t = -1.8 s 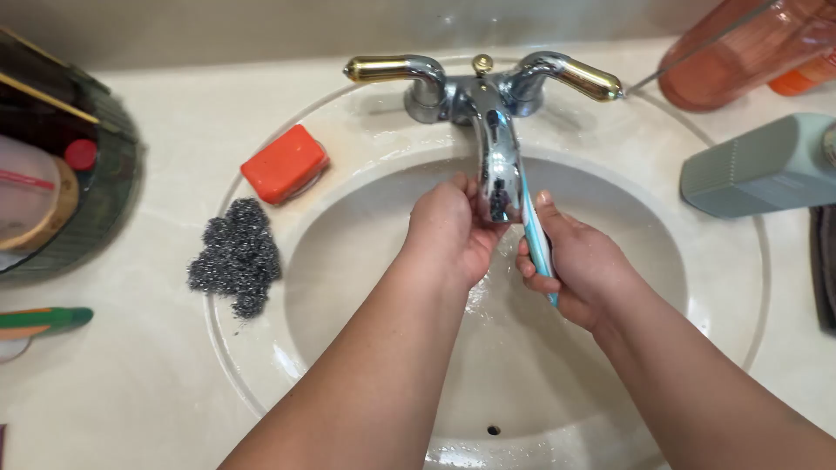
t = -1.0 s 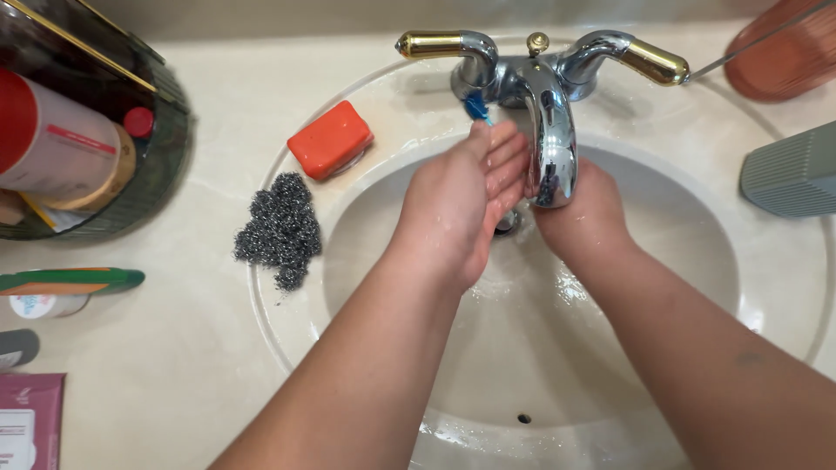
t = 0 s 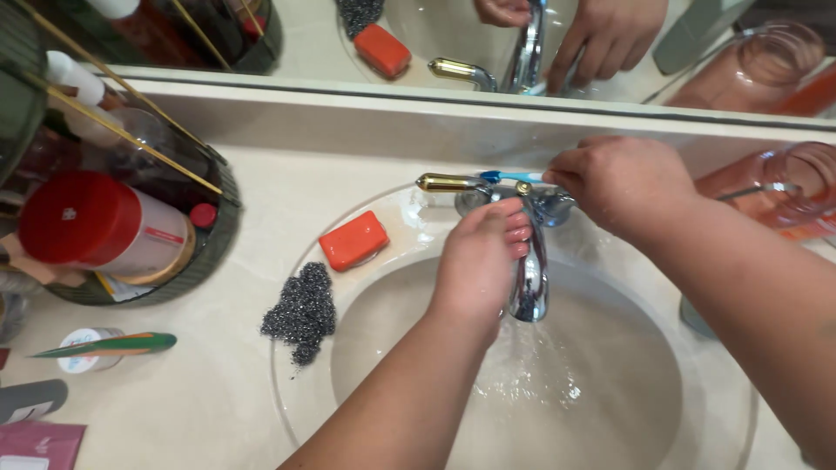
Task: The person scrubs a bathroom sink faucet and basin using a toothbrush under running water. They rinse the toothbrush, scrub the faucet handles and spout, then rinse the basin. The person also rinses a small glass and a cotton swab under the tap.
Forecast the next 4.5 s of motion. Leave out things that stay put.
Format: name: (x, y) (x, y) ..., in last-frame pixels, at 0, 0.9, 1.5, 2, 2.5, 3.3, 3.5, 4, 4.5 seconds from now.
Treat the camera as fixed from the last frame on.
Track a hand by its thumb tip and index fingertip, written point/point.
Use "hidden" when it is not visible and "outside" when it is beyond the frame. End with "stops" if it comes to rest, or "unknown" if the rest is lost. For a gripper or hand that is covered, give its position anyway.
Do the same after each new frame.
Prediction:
blue and white toothbrush: (538, 178) (537, 181) (558, 184) (575, 197) (543, 177) (581, 188) (542, 184) (596, 187) (555, 182)
left hand: (499, 210)/(520, 204) (505, 203)/(511, 185) (472, 220)/(483, 178) (470, 229)/(483, 178) (472, 233)/(480, 174) (468, 239)/(479, 179) (472, 237)/(481, 176) (471, 238)/(483, 178) (474, 231)/(484, 177)
right hand: (550, 178)/(558, 170) (556, 189)/(570, 190) (570, 185)/(585, 182) (594, 196)/(604, 209) (555, 168)/(576, 178) (602, 181)/(625, 195) (557, 176)/(576, 183) (615, 178)/(635, 185) (569, 172)/(590, 184)

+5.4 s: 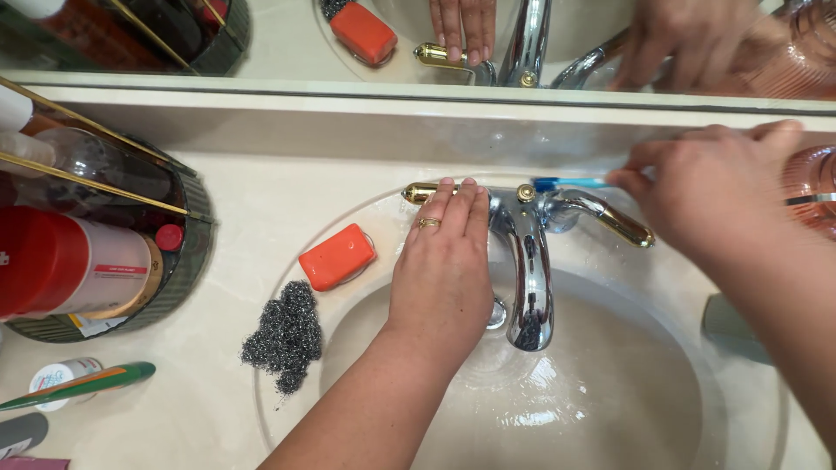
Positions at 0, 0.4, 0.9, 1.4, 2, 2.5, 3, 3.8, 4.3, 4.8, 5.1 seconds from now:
blue and white toothbrush: (598, 183) (577, 185) (614, 187) (582, 184) (616, 186) (565, 184) (553, 182) (607, 188) (593, 190) (581, 187) (596, 189)
right hand: (617, 178)/(644, 181) (594, 176)/(618, 176) (636, 182)/(664, 186) (602, 178)/(627, 184) (641, 174)/(670, 190) (584, 172)/(605, 179) (573, 172)/(590, 178) (633, 179)/(656, 193) (615, 179)/(636, 189) (606, 180)/(624, 187) (618, 178)/(638, 186)

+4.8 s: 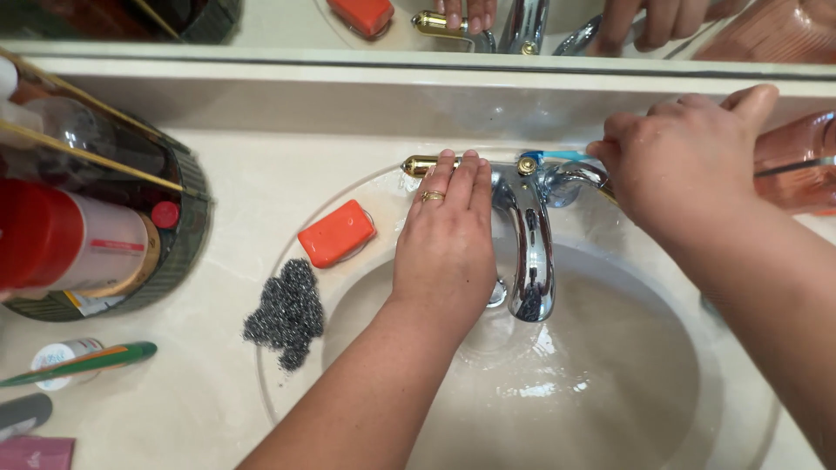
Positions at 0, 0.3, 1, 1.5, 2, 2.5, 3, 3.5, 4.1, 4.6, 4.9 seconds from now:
blue and white toothbrush: (581, 157) (596, 157) (557, 217) (546, 225) (571, 278) (549, 306) (508, 250) (557, 280) (567, 267) (572, 264) (599, 254)
left hand: (468, 224)/(477, 161) (467, 227)/(478, 164) (468, 227)/(476, 165) (466, 229)/(472, 169) (473, 273)/(498, 215) (501, 265)/(527, 265) (487, 267)/(511, 278) (463, 209)/(483, 195) (499, 294)/(524, 288) (474, 218)/(499, 226) (504, 181)/(513, 177)
right hand: (607, 147)/(625, 155) (619, 145)/(640, 153) (581, 282)/(581, 255) (537, 299)/(558, 268) (572, 310)/(591, 301) (545, 317)/(559, 307) (540, 305)/(538, 280) (551, 287)/(552, 265) (570, 284)/(577, 265) (566, 278)/(573, 254) (606, 279)/(613, 265)

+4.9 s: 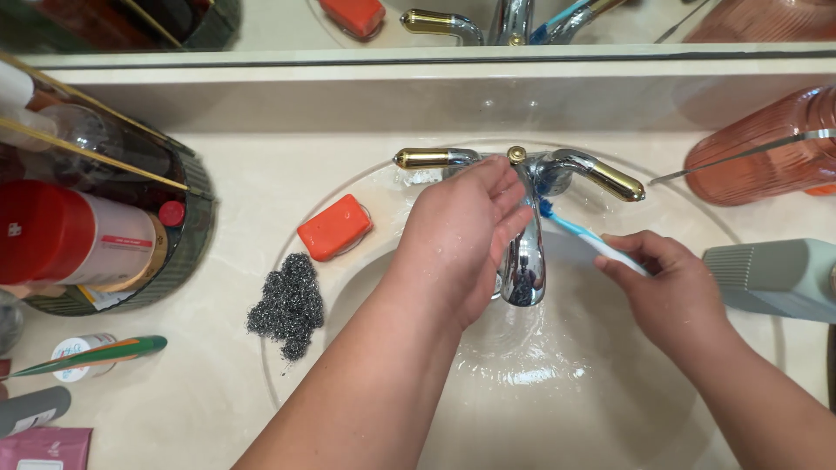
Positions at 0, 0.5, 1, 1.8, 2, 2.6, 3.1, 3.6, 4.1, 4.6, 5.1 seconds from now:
blue and white toothbrush: (592, 240) (570, 235) (594, 230) (505, 257) (508, 266) (518, 305) (518, 305) (518, 305) (518, 305) (501, 309) (593, 303)
left hand: (491, 165)/(503, 165) (512, 193)/(523, 174) (542, 236)/(536, 194) (490, 255)/(521, 281) (486, 262)/(513, 293) (454, 258)/(484, 286) (479, 263)/(506, 285) (473, 149)/(512, 154) (449, 257)/(446, 225) (439, 206)/(469, 154) (431, 218)/(442, 175)
right hand: (600, 266)/(607, 253) (561, 254)/(570, 235) (602, 262)/(608, 248) (530, 299)/(522, 303) (517, 298)/(518, 302) (506, 261)/(494, 275) (616, 222)/(591, 236) (606, 106)/(547, 126) (544, 322)/(545, 289) (537, 337)/(526, 328) (631, 364)/(638, 344)

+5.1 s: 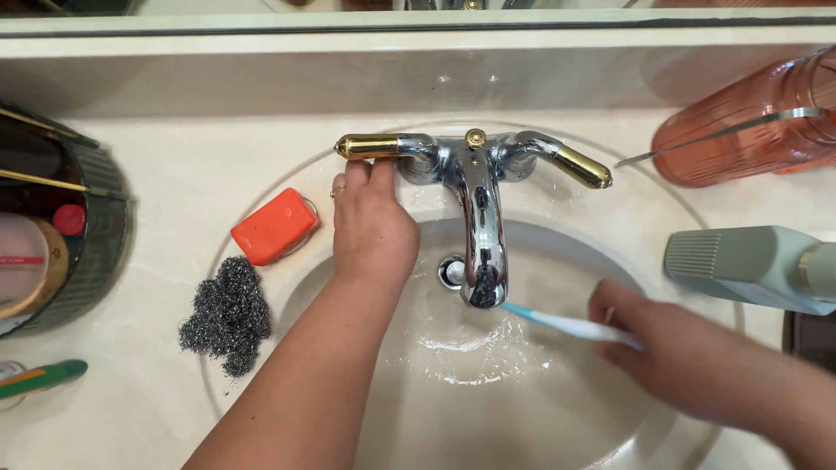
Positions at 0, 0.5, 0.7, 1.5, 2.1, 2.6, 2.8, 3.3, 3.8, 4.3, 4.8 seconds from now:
blue and white toothbrush: (562, 322) (632, 211) (602, 119) (458, 115) (388, 128) (469, 122) (427, 126) (424, 117) (431, 112) (487, 112) (454, 120)
left hand: (382, 210)/(391, 159) (461, 267)/(478, 264) (474, 276)/(492, 274) (458, 288)/(474, 290) (455, 271)/(472, 273) (429, 193)/(445, 180) (426, 158)/(437, 130) (402, 155)/(386, 100) (416, 151)/(402, 98) (409, 152)/(401, 98) (406, 160)/(398, 104)
right hand: (599, 354)/(606, 331) (697, 210)/(713, 188) (661, 133)/(673, 112) (548, 116)/(526, 107) (490, 114)/(476, 114) (547, 114)/(529, 123) (513, 120)/(500, 123) (510, 107)/(494, 117) (504, 114)/(484, 120) (546, 107)/(523, 117) (520, 116)/(503, 123)

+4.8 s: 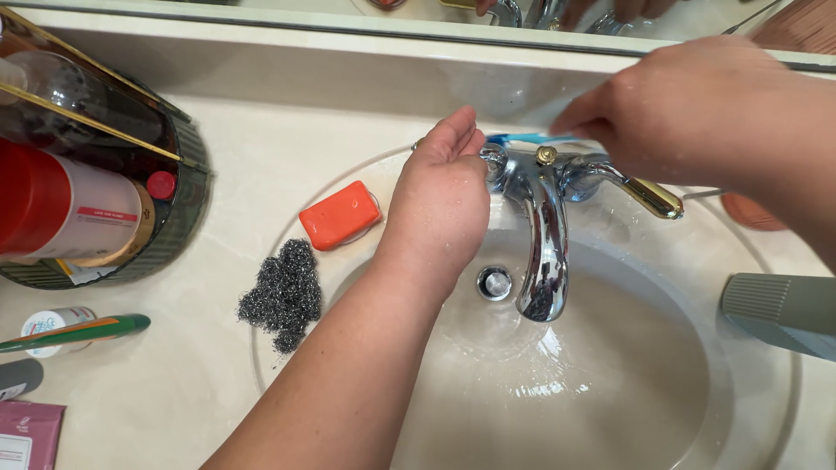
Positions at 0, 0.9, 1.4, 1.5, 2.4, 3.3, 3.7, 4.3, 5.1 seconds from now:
blue and white toothbrush: (551, 138) (570, 137) (526, 132) (538, 128) (593, 167) (611, 229) (557, 302) (502, 270) (427, 273)
left hand: (473, 170)/(468, 114) (468, 170)/(462, 111) (472, 169)/(465, 108) (468, 170)/(464, 110) (495, 267)/(509, 221) (470, 245)/(490, 265) (501, 188)/(525, 185) (474, 319)/(473, 306) (417, 374)/(431, 358)
right hand: (592, 135)/(570, 140) (620, 144)/(598, 132) (557, 133)/(536, 129) (570, 123)/(549, 123) (648, 182)/(615, 172) (613, 261)/(626, 242) (552, 317)/(564, 291) (514, 316)/(515, 302) (436, 306)/(437, 266)

